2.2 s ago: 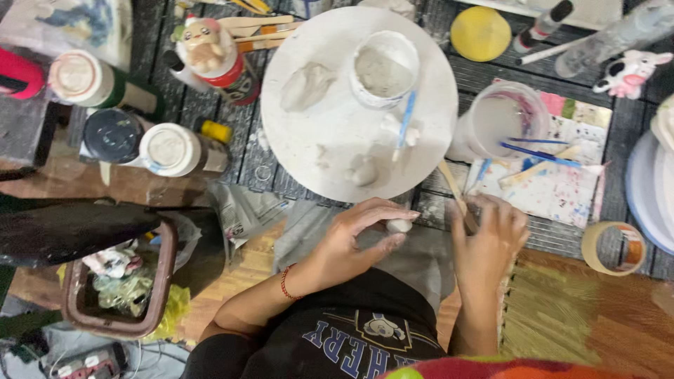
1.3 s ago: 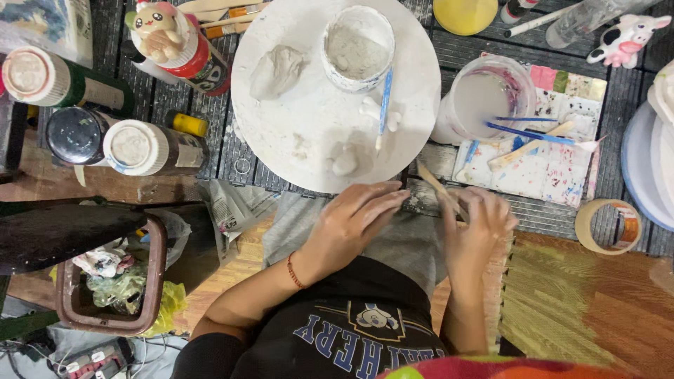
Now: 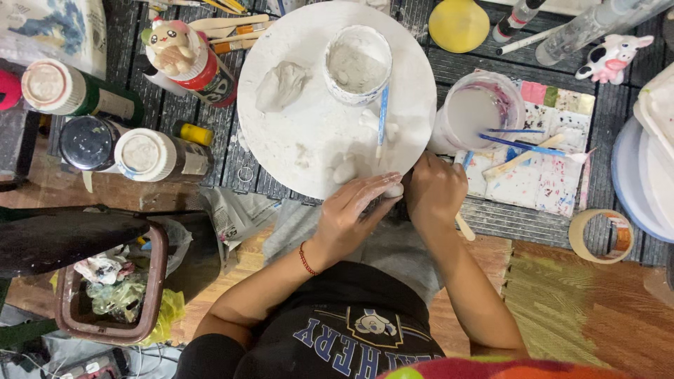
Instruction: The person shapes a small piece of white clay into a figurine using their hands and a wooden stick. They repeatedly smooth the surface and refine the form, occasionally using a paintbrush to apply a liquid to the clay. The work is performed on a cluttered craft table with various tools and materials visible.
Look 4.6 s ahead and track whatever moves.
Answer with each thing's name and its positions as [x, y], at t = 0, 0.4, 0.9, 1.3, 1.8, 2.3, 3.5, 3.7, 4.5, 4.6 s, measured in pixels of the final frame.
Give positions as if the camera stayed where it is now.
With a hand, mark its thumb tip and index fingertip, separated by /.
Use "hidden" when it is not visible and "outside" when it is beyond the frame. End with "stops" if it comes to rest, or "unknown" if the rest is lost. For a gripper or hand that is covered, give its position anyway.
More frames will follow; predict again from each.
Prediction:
small white clay piece: [393, 191] hidden hidden hidden [440, 169] [420, 195] [412, 214] [400, 206] [263, 137] [259, 135]
flat wooden sculpting stick: [461, 224] [460, 204] [460, 204] [460, 204] [460, 204] [460, 204] [435, 202] [437, 203] [455, 202] [455, 202]
plastic rinse cup with blue brushes: [477, 114] [478, 115] [493, 86] [479, 59] [458, 50] [465, 48] stops
round white turntable: [337, 100] [337, 100] [340, 99] [326, 99] [324, 100] [322, 105] stops
left hand: [396, 201]/[394, 179] [405, 207]/[414, 185] [437, 192]/[449, 169] [437, 178]/[453, 152] [437, 181]/[452, 156] [419, 208]/[425, 183] [414, 226]/[421, 203] [408, 220]/[411, 195] [277, 152]/[264, 125] [273, 153]/[261, 125]
right hand: [411, 172]/[418, 169] [434, 151]/[489, 144] [452, 114]/[488, 92] [440, 94]/[465, 74] [432, 81]/[508, 28] [436, 104]/[501, 51] [433, 212]/[451, 205] [443, 204]/[449, 205] [226, 35]/[236, 29] outside

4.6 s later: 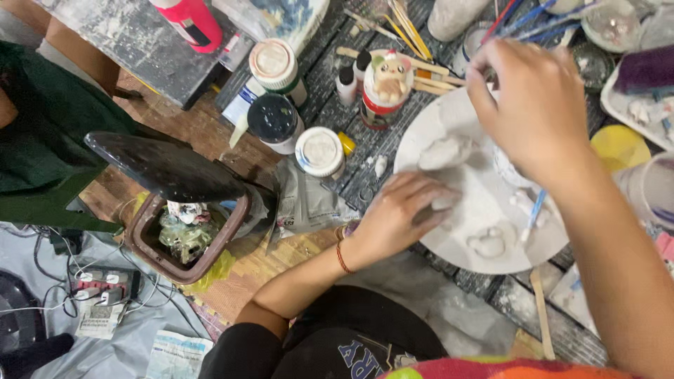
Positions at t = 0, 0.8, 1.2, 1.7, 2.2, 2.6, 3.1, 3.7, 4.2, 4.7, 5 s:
small white clay piece: [443, 200] [426, 163] [429, 165] [431, 163] [431, 164] [429, 160] [430, 158] [465, 211] [495, 256] [498, 262] hidden
yellow paintbrush: [411, 29] [411, 29] [411, 29] [411, 29] [411, 29] [408, 44] [435, 32] [439, 74] [514, 182] [571, 288] [579, 314]
left hand: [446, 219]/[454, 195] [433, 186]/[437, 161] [435, 188]/[440, 162] [435, 186]/[439, 160] [439, 186]/[440, 162] [436, 183]/[437, 157] [438, 179]/[437, 154] [468, 237]/[476, 218] [490, 269]/[502, 250] [489, 279]/[512, 256] [510, 283]/[535, 272]
right hand: [474, 76]/[486, 76] [403, 63]/[420, 54] [407, 61]/[415, 62] [418, 49]/[421, 53] [407, 58]/[415, 57] [414, 52]/[421, 52] [433, 43]/[447, 48] [468, 92]/[453, 79] [542, 208]/[526, 179] [576, 299]/[603, 296] [576, 319]/[587, 311]

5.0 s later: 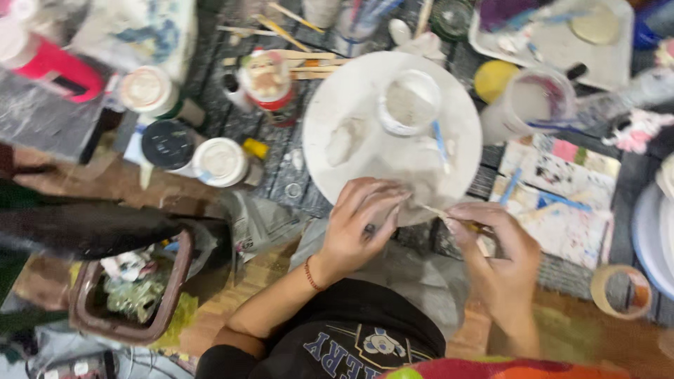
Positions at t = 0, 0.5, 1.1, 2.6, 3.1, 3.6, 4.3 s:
yellow paintbrush: [455, 220] [530, 243] [507, 204] [455, 97] [448, 99] [445, 96] [422, 95]
left hand: [396, 211]/[404, 192] [472, 242]/[492, 225] [446, 220]/[448, 207] [382, 151]/[384, 134] [388, 148]/[389, 133] [390, 148]/[391, 134] [390, 151]/[389, 139]
right hand: [457, 226]/[462, 216] [528, 253]/[530, 239] [511, 217]/[511, 200] [427, 100]/[438, 92] [423, 102]/[436, 96] [430, 98]/[439, 91] [445, 106]/[421, 86]

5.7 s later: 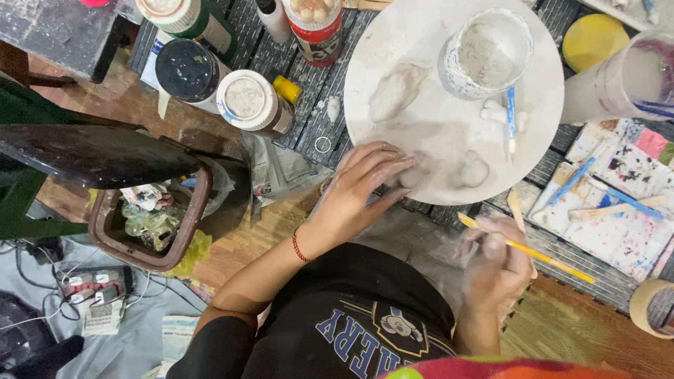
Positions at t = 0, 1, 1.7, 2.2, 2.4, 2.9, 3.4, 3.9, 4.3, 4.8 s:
small white clay piece: [411, 176] [409, 176] [410, 176] [408, 173] [405, 171] [405, 173] [404, 175] [402, 175] [387, 171] [380, 188]
yellow paintbrush: [527, 249] [448, 217] [444, 218] [435, 215] [434, 212] [435, 223] [444, 213] [438, 225] [425, 189] [417, 153]
left hand: [405, 197]/[415, 159] [408, 190]/[408, 161] [409, 191]/[408, 160] [404, 190]/[406, 158] [402, 189]/[402, 157] [404, 189]/[404, 158] [402, 190]/[401, 159] [400, 191]/[399, 159] [394, 190]/[386, 153] [386, 209]/[397, 181]
right hand: [496, 233]/[487, 226] [431, 200]/[443, 198] [430, 202]/[441, 200] [423, 200]/[433, 197] [422, 197]/[430, 194] [422, 205]/[432, 205] [432, 198]/[443, 196] [426, 203]/[441, 202] [416, 178]/[433, 162] [425, 215]/[444, 187]

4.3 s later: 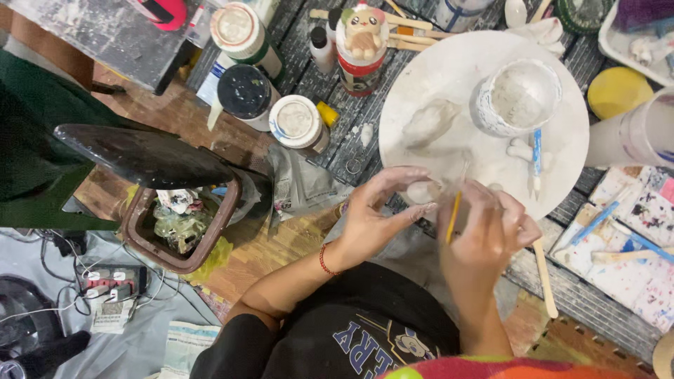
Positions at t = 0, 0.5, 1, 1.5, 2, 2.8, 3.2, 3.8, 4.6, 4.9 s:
small white clay piece: [421, 192] [417, 205] [425, 219] [458, 208] [506, 214] [510, 241] [526, 259] [526, 266] [518, 252] [582, 251]
yellow paintbrush: [455, 211] [453, 183] stops
left hand: [426, 210]/[421, 175] [420, 225]/[433, 200] [422, 245]/[438, 198] [444, 241]/[470, 183] [483, 230]/[511, 203] [498, 270]/[523, 248] [503, 273]/[525, 255] [499, 275]/[525, 250] [502, 267]/[526, 252] [473, 204]/[489, 204]
right hand: [445, 200]/[463, 186] [458, 232]/[477, 207] [434, 234]/[446, 218] [467, 233]/[477, 202] [524, 277]/[539, 215] [500, 290]/[526, 250] [518, 303]/[537, 253] [490, 270]/[529, 254] [518, 279]/[538, 250] [608, 274]/[604, 237]

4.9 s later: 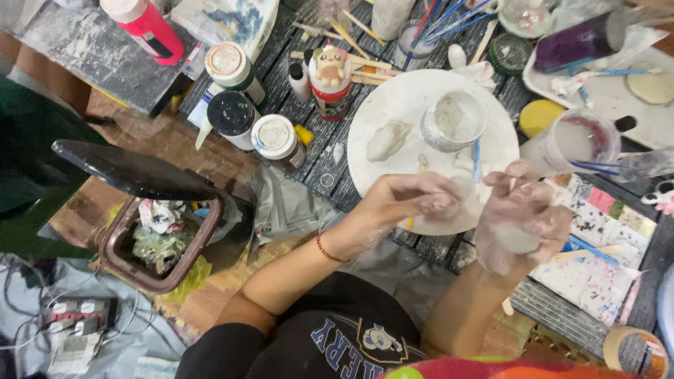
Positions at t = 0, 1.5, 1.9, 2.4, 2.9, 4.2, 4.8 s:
small white clay piece: [514, 239] [447, 221] [461, 214] [460, 222] [455, 217] [458, 209] [461, 215]
left hand: [432, 205]/[445, 207] [433, 234]/[433, 217] [430, 259]/[411, 225] [434, 251]/[440, 225] [434, 240]/[442, 225] [434, 243]/[433, 206] [426, 242]/[416, 215]
right hand: [532, 255]/[528, 227] [469, 253]/[468, 190] [474, 229]/[480, 190] [475, 233]/[487, 193] [466, 229]/[488, 198] [467, 219]/[488, 194] [472, 229]/[482, 196]

